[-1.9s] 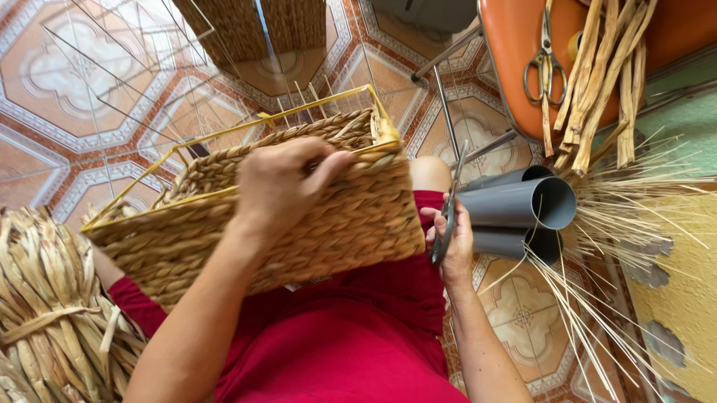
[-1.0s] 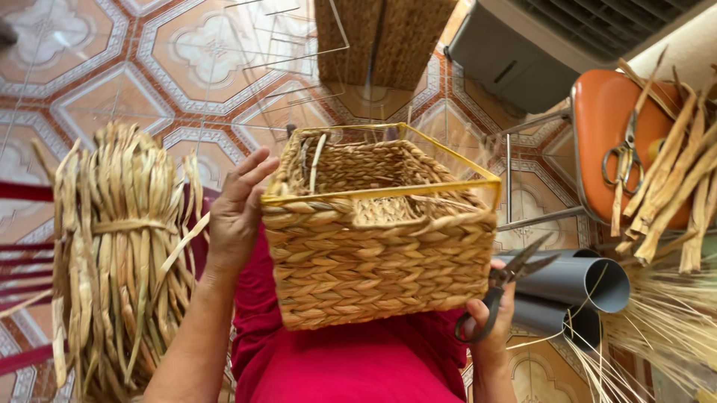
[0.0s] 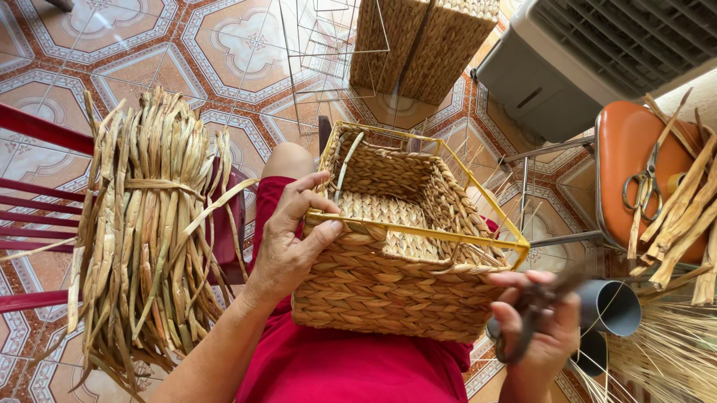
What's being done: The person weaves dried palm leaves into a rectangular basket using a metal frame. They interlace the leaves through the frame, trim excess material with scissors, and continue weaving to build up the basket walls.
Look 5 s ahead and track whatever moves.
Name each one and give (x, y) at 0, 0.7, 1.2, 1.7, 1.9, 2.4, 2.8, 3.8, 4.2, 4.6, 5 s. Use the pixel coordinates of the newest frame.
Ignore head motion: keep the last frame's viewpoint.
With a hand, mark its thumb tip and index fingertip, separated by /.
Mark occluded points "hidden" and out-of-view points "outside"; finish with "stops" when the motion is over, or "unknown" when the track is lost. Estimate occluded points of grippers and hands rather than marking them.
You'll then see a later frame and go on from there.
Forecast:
woven basket with yellow metal frame: (401, 237) (400, 231) (402, 235) (398, 219) (374, 218) (410, 234) (424, 264) (400, 223) (406, 225) stops
black-handled scissors: (536, 308) (606, 254) (657, 198) (649, 196) (660, 210) stops
left hand: (335, 228)/(334, 216) (387, 213)/(372, 209) (371, 223)/(375, 204) (446, 252)/(442, 232) (408, 209)/(402, 204) (262, 164)/(265, 161) (274, 163)/(295, 166) (295, 207)/(324, 170) (208, 192)/(210, 184) (188, 200)/(186, 193) (156, 219)/(166, 231)
right hand: (498, 301)/(536, 274) (567, 257)/(590, 240) (630, 205)/(662, 198) (620, 209)/(649, 197) (571, 207)/(581, 191) (514, 206)/(500, 191) (540, 241)/(522, 224) (498, 300)/(509, 266) (505, 280)/(513, 245) stops

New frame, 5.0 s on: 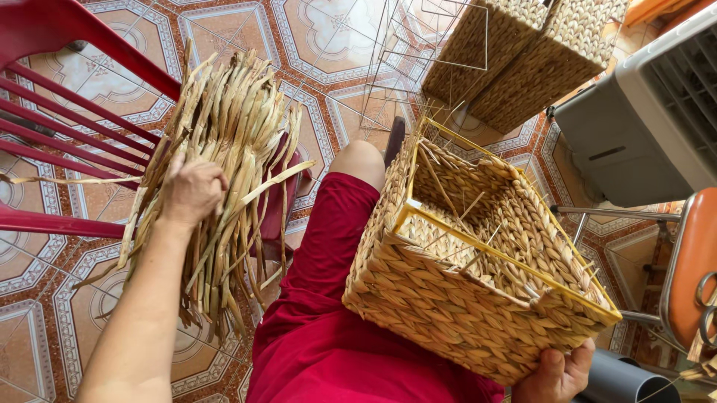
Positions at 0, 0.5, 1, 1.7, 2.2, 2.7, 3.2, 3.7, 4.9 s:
woven basket with yellow metal frame: (470, 257) (488, 254) (483, 250) (483, 250) (483, 250) (485, 246) (482, 244) (480, 247) (493, 246)
tan dried leaf strand: hidden hidden (229, 223) (477, 371) (492, 333) (620, 333) (563, 280) (423, 269) (394, 296)
left hand: (216, 167)/(221, 181) (241, 171)/(235, 171) (212, 156)/(228, 147) (430, 378)/(457, 372) (487, 312)/(493, 298) (470, 265)/(484, 242) (471, 248)/(470, 240) (400, 283)/(391, 285) (433, 282)/(460, 265)
right hand: (559, 350)/(572, 319) (586, 329)/(590, 302) (618, 356)/(626, 342) (578, 335)/(539, 297) (509, 346)/(490, 357) (669, 367)/(661, 347) (591, 289)/(603, 282) (494, 262)/(500, 257) (501, 277)/(502, 249)

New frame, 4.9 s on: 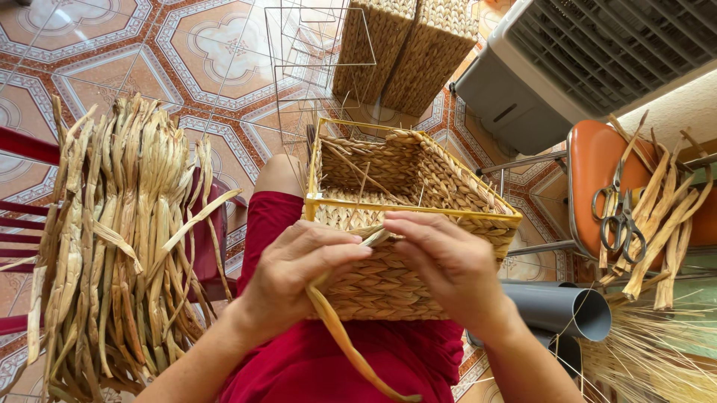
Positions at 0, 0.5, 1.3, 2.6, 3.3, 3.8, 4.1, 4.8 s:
tan dried leaf strand: (319, 297) (318, 281) (304, 282) (322, 298) (324, 271) (314, 282) stops
left hand: (347, 272)/(360, 249) (335, 252)/(348, 222) (337, 271)/(345, 253) (353, 236)/(342, 233) (311, 249)/(300, 242) (161, 203)/(162, 200) (162, 209)/(146, 213) outside/(41, 138)
right hand: (401, 247)/(392, 223) (372, 240)/(369, 230) (366, 238)/(357, 226) (373, 232)/(373, 223) (353, 227)/(356, 222) (451, 234)/(455, 218) (462, 252)/(456, 251) (422, 267)/(414, 252)

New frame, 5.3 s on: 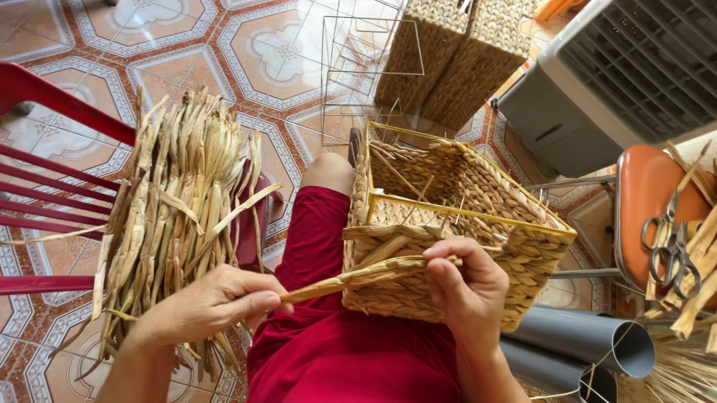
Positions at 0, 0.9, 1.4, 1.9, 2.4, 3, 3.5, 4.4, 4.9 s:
tan dried leaf strand: (381, 251) (285, 263) (283, 250) (281, 236) (257, 228) (259, 254) (313, 273) (338, 272) (338, 272)
greenish-tan dried leaf strand: (336, 283) (394, 236) (395, 236) (371, 233) (251, 245) (298, 143) (450, 125) (363, 196) (270, 218)
left hand: (275, 294)/(284, 305) (381, 241)/(383, 227) (387, 243)/(388, 226) (388, 284)/(370, 253) (370, 242)/(369, 230) (375, 255)/(364, 243) (368, 215)/(385, 209) (313, 182)/(327, 186) (242, 206)/(254, 200)
right hand: (437, 262)/(436, 249) (412, 242)/(417, 237) (412, 266)/(417, 258) (404, 218)/(409, 214) (409, 234)/(412, 217) (389, 222)/(396, 212) (389, 253)/(379, 211) (509, 255)/(503, 249) (427, 251)/(431, 239)

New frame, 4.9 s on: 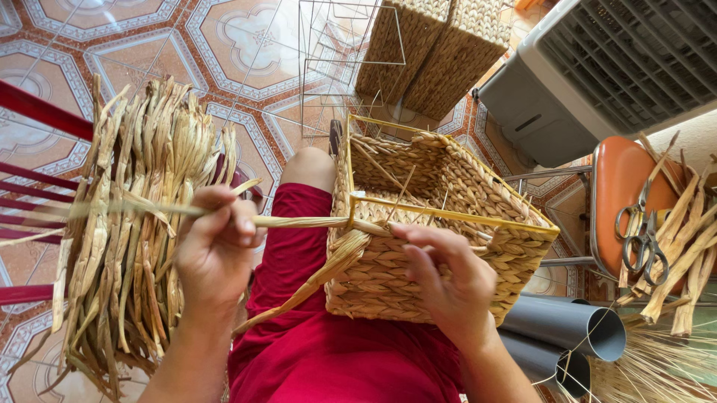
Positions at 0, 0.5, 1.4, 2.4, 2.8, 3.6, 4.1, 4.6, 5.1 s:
woven basket with yellow metal frame: (435, 224) (430, 221) (435, 225) (461, 227) (394, 205) (395, 204) (393, 195) (385, 196) (385, 200)
tan dried leaf strand: (314, 282) (318, 272) (220, 265) (452, 234) (396, 247) (373, 238) (426, 251) (442, 254) (467, 256)
greenish-tan dried leaf strand: (247, 219) (274, 220) (231, 197) (470, 250) (422, 246) (445, 244) (448, 238) (485, 241) (485, 239)
left hand: (216, 208)/(229, 201) (284, 310)/(281, 283) (330, 235)/(338, 220) (305, 159)/(300, 146) (310, 183)/(300, 157) (434, 191)/(446, 178) (474, 193)/(480, 173) (505, 232)/(505, 226) (522, 250)/(536, 247)
right hand: (411, 251)/(415, 239) (373, 226)/(372, 218) (376, 231)/(373, 223) (588, 276)/(611, 285) (523, 245)/(524, 237) (519, 238)/(523, 228) (521, 231)/(529, 220) (527, 228)/(528, 224) (521, 226)/(519, 218)

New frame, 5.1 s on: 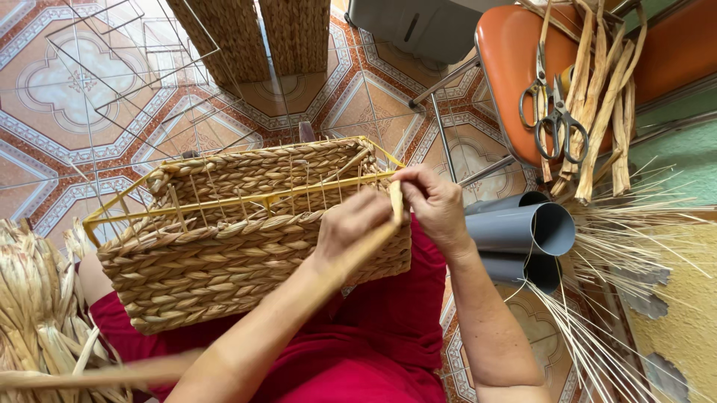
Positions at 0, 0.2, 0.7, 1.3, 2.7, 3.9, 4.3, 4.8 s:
tan dried leaf strand: (336, 269) (319, 253) (232, 239) (220, 253) (205, 229) (307, 221) (210, 285) (236, 272)
greenish-tan dried leaf strand: (373, 217) (373, 217) (372, 215) (337, 181) (348, 203) (340, 262) (334, 226) (327, 179)
left hand: (400, 221)/(409, 213) (371, 245)/(394, 222) (344, 241)/(333, 203) (369, 213)/(345, 203) (334, 210)/(327, 201) (297, 230)/(286, 228) (325, 220)/(326, 216) (336, 193)/(336, 173)
right hand: (404, 182)/(398, 176) (396, 183)/(392, 175) (394, 179)/(395, 174) (381, 188)/(378, 181) (364, 206)/(358, 189) (362, 185)/(365, 182) (366, 203)/(362, 187) (358, 192)/(355, 184)

